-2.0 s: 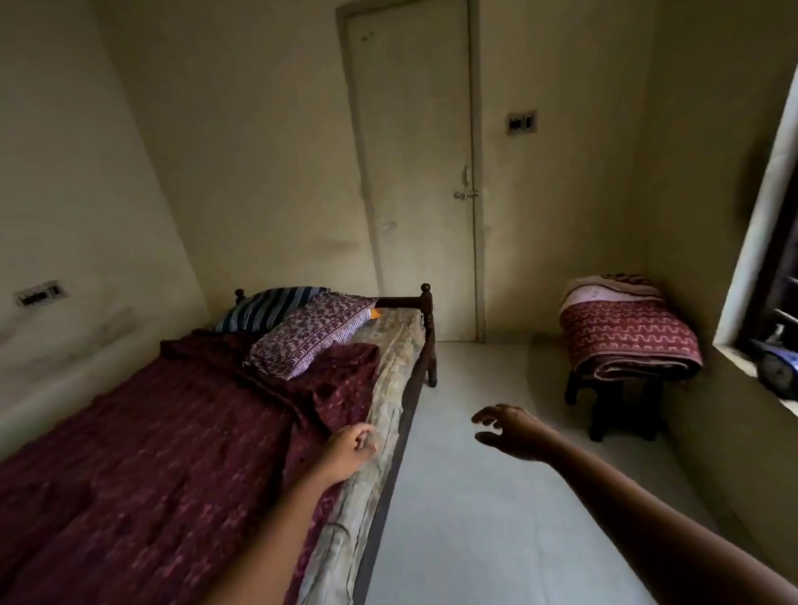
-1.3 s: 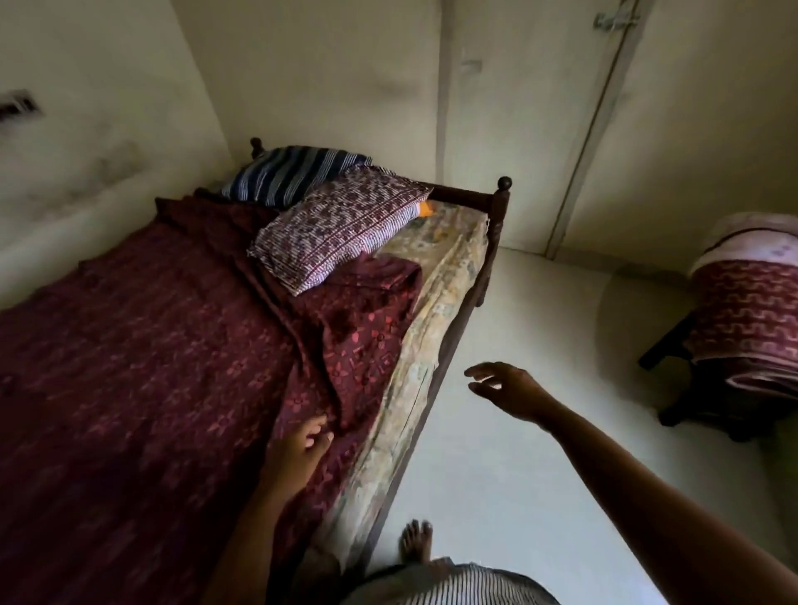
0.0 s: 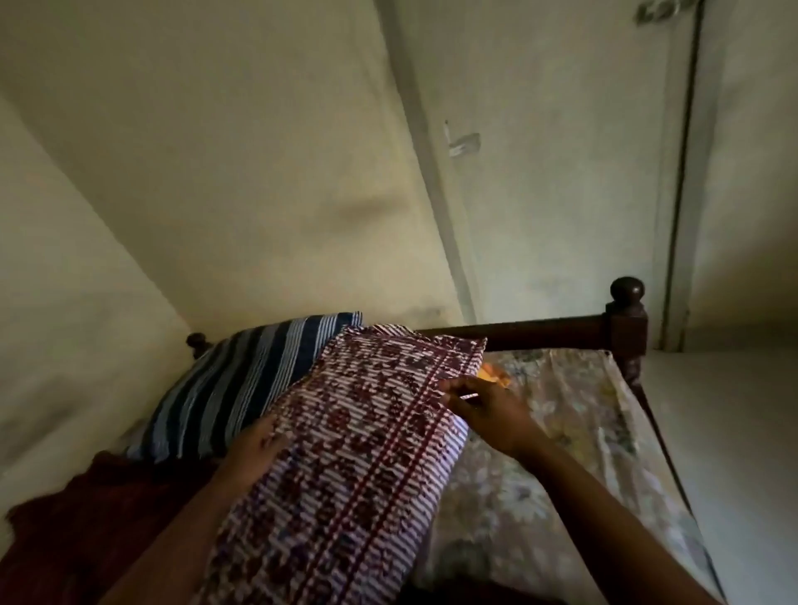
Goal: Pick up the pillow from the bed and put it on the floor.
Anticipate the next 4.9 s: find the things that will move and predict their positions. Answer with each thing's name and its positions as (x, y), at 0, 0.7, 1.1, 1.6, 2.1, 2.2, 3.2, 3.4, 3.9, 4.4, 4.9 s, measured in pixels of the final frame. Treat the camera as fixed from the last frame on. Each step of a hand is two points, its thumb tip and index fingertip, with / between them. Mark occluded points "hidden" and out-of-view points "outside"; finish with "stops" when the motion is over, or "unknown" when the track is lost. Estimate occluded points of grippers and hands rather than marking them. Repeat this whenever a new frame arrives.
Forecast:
maroon and white floral pillow: (352, 455) (367, 431) (363, 423) (358, 459) (349, 503) (357, 516) (396, 521) (404, 499) (422, 501) (617, 559) outside
blue striped pillow: (237, 384) (237, 384) (260, 379) (243, 370) (297, 368) (329, 368) (330, 390) (376, 389) (350, 400) (523, 433) outside
left hand: (294, 428)/(282, 413) (320, 381)/(322, 400) (316, 381)/(322, 404) (318, 388)/(319, 402) (369, 390)/(362, 399) (401, 411)/(405, 396) (473, 345)/(469, 297) (537, 338)/(529, 287) (503, 363)/(484, 343) (719, 372)/(629, 355) outside
right hand: (444, 397)/(439, 390) (323, 321)/(330, 322) (322, 334)/(346, 332) (320, 334)/(334, 346) (399, 322)/(418, 339) (450, 325)/(463, 340) (466, 477)/(460, 422) (484, 416)/(497, 408) (506, 434)/(505, 454) (731, 523)/(716, 554) outside

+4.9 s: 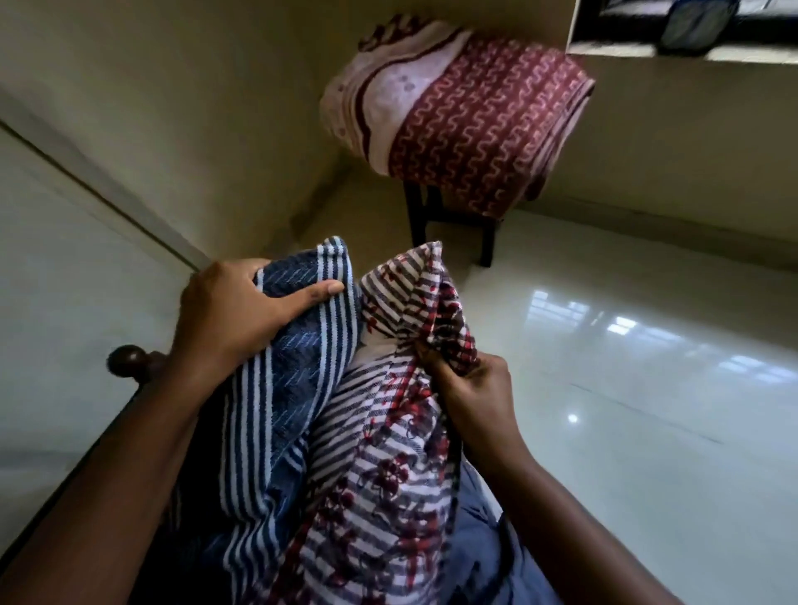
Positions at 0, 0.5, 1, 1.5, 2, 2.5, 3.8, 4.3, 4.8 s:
maroon and white floral pillow: (387, 449) (385, 278) (473, 233) (660, 270) outside (795, 272) (687, 271) stops
blue striped pillow: (274, 412) (141, 170) (336, 79) (640, 224) outside outside outside outside outside
left hand: (333, 270)/(282, 295) outside outside (736, 80)/(681, 101) outside outside outside outside outside
right hand: (406, 340)/(410, 369) outside/(307, 50) outside outside outside outside outside outside outside

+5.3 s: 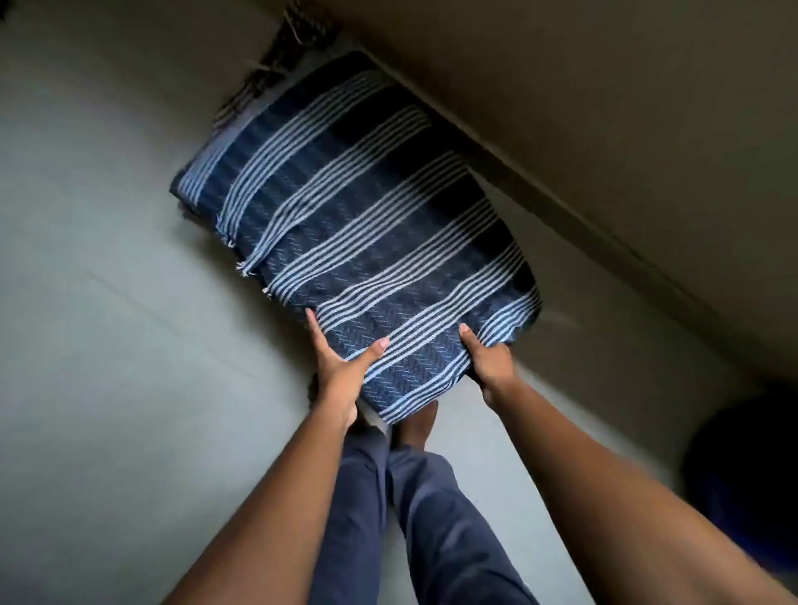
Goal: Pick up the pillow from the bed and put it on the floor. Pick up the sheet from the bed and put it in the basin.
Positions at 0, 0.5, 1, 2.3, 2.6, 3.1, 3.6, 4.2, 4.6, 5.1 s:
blue striped pillow: (362, 237) (362, 224) (353, 215) (362, 85) stops
left hand: (392, 337)/(310, 305) (327, 309)/(276, 311) (289, 248)/(333, 250) outside unknown
right hand: (455, 327)/(456, 329) (435, 330)/(443, 302) (363, 303)/(351, 262) (230, 600)/(248, 559) outside unknown

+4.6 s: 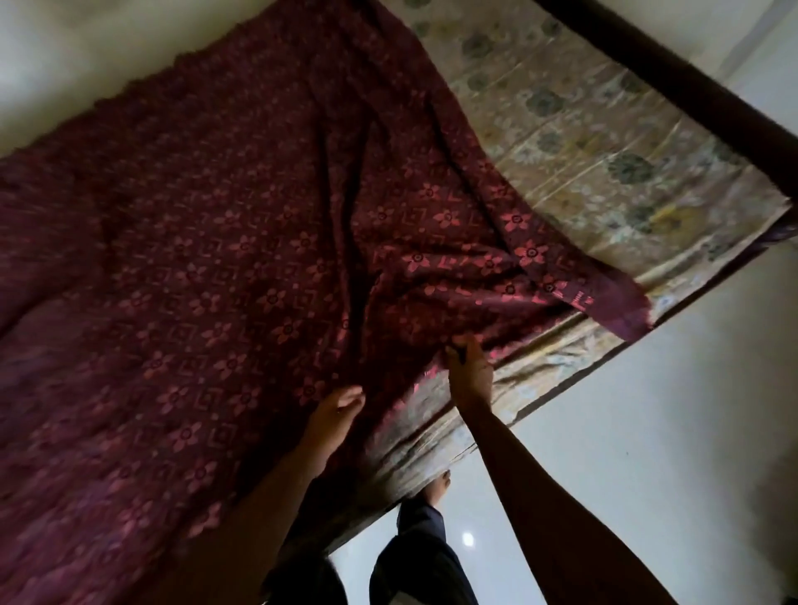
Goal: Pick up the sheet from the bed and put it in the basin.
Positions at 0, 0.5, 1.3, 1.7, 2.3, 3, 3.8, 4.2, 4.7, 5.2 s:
maroon floral bed sheet: (249, 274) (165, 339) outside outside outside outside outside outside outside outside
left hand: (362, 399)/(361, 391) (327, 334)/(338, 344) outside outside outside outside outside outside unknown
right hand: (449, 351)/(451, 349) (370, 487)/(369, 485) outside outside outside outside outside outside outside outside

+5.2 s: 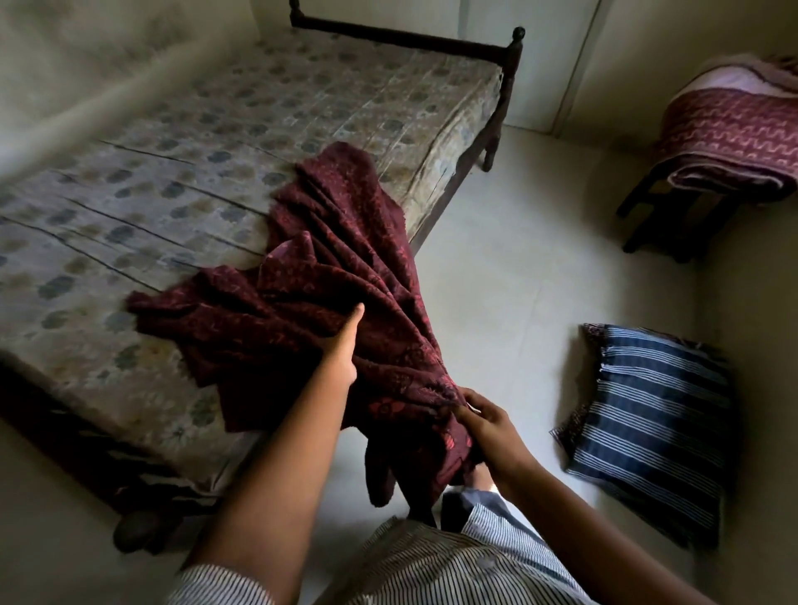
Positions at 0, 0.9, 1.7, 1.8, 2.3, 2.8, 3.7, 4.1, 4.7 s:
maroon floral bed sheet: (343, 312) (360, 330) (406, 333) (418, 338) (399, 317) (404, 349) (444, 407) (505, 448) (651, 520)
left hand: (368, 304)/(335, 328) (437, 446)/(450, 429) (397, 326)/(407, 304) (414, 352)/(436, 330) (432, 389)/(449, 379) (407, 305)/(385, 300) (390, 326)/(391, 323) (490, 338)/(489, 340) (662, 426)/(676, 491)
right hand: (450, 406)/(438, 393) (428, 400)/(436, 383) (476, 395)/(472, 387) (474, 378)/(468, 373) (445, 374)/(443, 361) (456, 431)/(455, 411) (493, 410)/(481, 398) (554, 462)/(549, 447) (709, 580)/(703, 560)

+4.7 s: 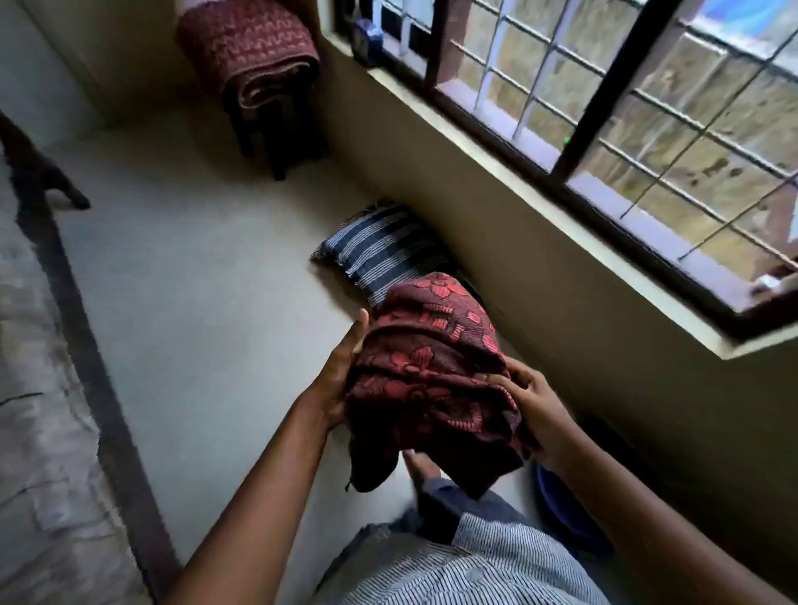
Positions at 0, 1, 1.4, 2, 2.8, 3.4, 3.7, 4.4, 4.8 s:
maroon floral bed sheet: (430, 380) outside outside (676, 516) (597, 481) (590, 495) (621, 487) (606, 487) (607, 493)
left hand: (381, 315)/(425, 343) outside outside (599, 499)/(592, 495) (543, 485)/(545, 487) (539, 479)/(516, 469) (607, 480)/(589, 452) (590, 492)/(579, 472) (578, 508)/(576, 502)
right hand: (475, 382)/(467, 368) outside outside (708, 534)/(721, 517) (577, 488)/(579, 480) (545, 521)/(543, 526) (621, 494)/(619, 497) (595, 503)/(604, 500) (629, 557)/(622, 554)

